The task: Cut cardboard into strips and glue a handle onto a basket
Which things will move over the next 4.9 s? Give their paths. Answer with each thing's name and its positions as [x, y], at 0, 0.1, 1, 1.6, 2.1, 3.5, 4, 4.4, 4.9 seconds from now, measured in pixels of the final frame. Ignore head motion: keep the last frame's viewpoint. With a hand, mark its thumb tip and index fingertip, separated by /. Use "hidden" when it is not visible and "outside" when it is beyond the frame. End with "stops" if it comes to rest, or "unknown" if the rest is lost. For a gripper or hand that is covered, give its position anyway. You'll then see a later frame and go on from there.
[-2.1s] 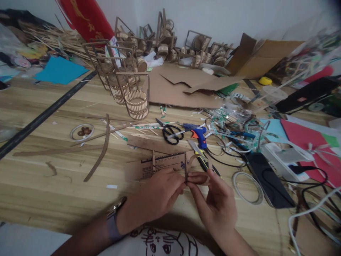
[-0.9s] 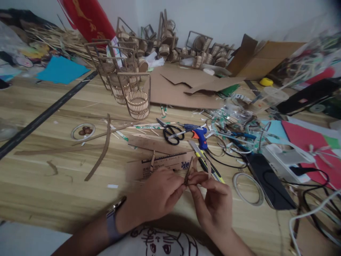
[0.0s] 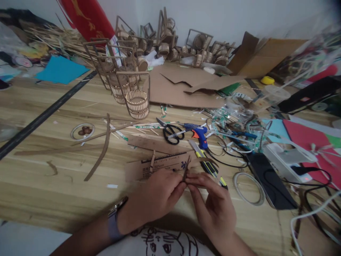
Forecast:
curled brown paper strip: [202, 159] [200, 156] [202, 161] [195, 159] [205, 163] [195, 162] [193, 158] stops
left hand: [185, 182]/[183, 190] [185, 184]/[183, 192] [184, 184]/[184, 189] [185, 189]/[179, 202] [187, 186]/[184, 190] [184, 186]/[180, 196] [188, 189]/[180, 196] [185, 183]/[182, 192] [181, 184]/[181, 196]
right hand: [190, 185]/[190, 180] [190, 185]/[190, 182] [190, 188]/[197, 181] [198, 182]/[204, 183] [193, 188]/[200, 181] [194, 183]/[203, 179] [194, 183]/[200, 178] [192, 183]/[198, 174] [192, 179]/[198, 176]

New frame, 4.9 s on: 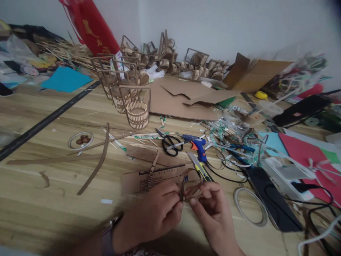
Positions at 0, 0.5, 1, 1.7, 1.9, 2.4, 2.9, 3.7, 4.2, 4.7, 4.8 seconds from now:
curled brown paper strip: [192, 170] [200, 173] [191, 170] [184, 168] [188, 169] [192, 172] [191, 174] [192, 172] [187, 169] [194, 176] [195, 174]
left hand: [179, 201]/[179, 215] [178, 197]/[181, 204] [178, 197]/[181, 204] [183, 203]/[183, 209] [184, 204]/[183, 208] [187, 206]/[183, 210] [183, 202]/[181, 213] [181, 199]/[181, 207] [180, 198]/[182, 202] [182, 199]/[180, 209] [182, 200]/[179, 210]
right hand: [191, 196]/[197, 193] [190, 203]/[195, 195] [186, 204]/[199, 185] [188, 201]/[197, 181] [190, 202]/[196, 187] [189, 206]/[192, 201] [191, 203]/[197, 203] [194, 200]/[199, 200] [188, 203]/[190, 195] [189, 204]/[191, 201] [190, 204]/[195, 202]

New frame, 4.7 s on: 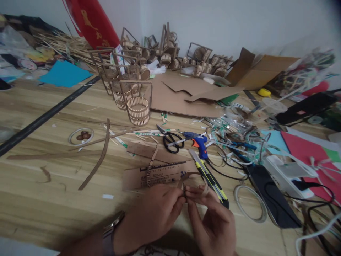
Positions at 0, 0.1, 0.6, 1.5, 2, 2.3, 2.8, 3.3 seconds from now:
curled brown paper strip: [195, 174] [197, 171] [186, 171] [194, 169] [194, 169] [185, 169] [186, 170] [194, 172]
left hand: [183, 196]/[181, 205] [183, 197]/[180, 206] [184, 202]/[184, 207] [183, 195]/[183, 197] [185, 199]/[185, 205] [182, 200]/[184, 206] [187, 201]/[184, 204] [188, 201]/[183, 201]
right hand: [190, 201]/[192, 198] [191, 200]/[197, 199] [196, 195]/[201, 193] [190, 201]/[193, 190] [190, 203]/[191, 195] [193, 198]/[200, 192] [192, 198]/[200, 187] [192, 198]/[199, 192]

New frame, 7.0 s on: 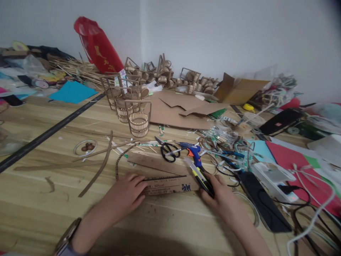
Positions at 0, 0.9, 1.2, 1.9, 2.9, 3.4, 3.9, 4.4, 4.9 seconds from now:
yellow and black utility knife: [199, 177] [196, 178] [195, 176] [215, 170] [220, 180] stops
left hand: [140, 192]/[150, 185] [146, 190]/[152, 181] [146, 175]/[151, 168] [148, 163]/[152, 166] [141, 181]/[148, 176] [138, 181]/[146, 179] [138, 180]/[147, 180] [139, 183]/[148, 182] [135, 184]/[142, 183]
right hand: [203, 187]/[200, 173] [199, 187]/[194, 174] [201, 184]/[195, 170] [219, 179]/[218, 168] [195, 194]/[193, 191] [203, 191]/[197, 192] [209, 195]/[202, 194] [211, 197]/[204, 194] [209, 195]/[204, 193]

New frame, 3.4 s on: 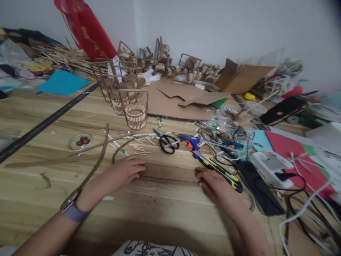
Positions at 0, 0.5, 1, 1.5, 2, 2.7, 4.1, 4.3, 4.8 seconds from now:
right hand: [202, 181]/[196, 182] [207, 184]/[200, 183] [210, 186]/[203, 183] [208, 184]/[202, 182] [209, 183]/[202, 183] [211, 182]/[200, 174] [210, 182]/[197, 172] stops

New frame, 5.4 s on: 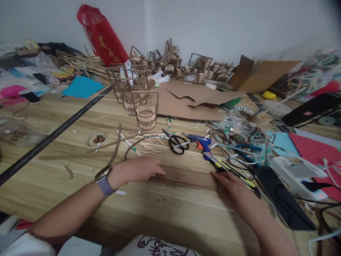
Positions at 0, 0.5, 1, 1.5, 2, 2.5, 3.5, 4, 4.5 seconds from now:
narrow metal ruler: [189, 142] [189, 142] [191, 143] [221, 165] [225, 194] [224, 193] [224, 196] stops
left hand: [153, 171]/[163, 177] [166, 180]/[174, 181] [168, 179]/[173, 182] [165, 177]/[175, 181] [163, 176]/[175, 180] [158, 179]/[172, 178] [157, 175]/[173, 179] stops
right hand: [221, 185]/[208, 174] [222, 185]/[208, 174] [201, 148]/[198, 146] [214, 158]/[207, 157] [217, 187]/[210, 184] [218, 188]/[208, 184] [221, 188]/[208, 184] stops

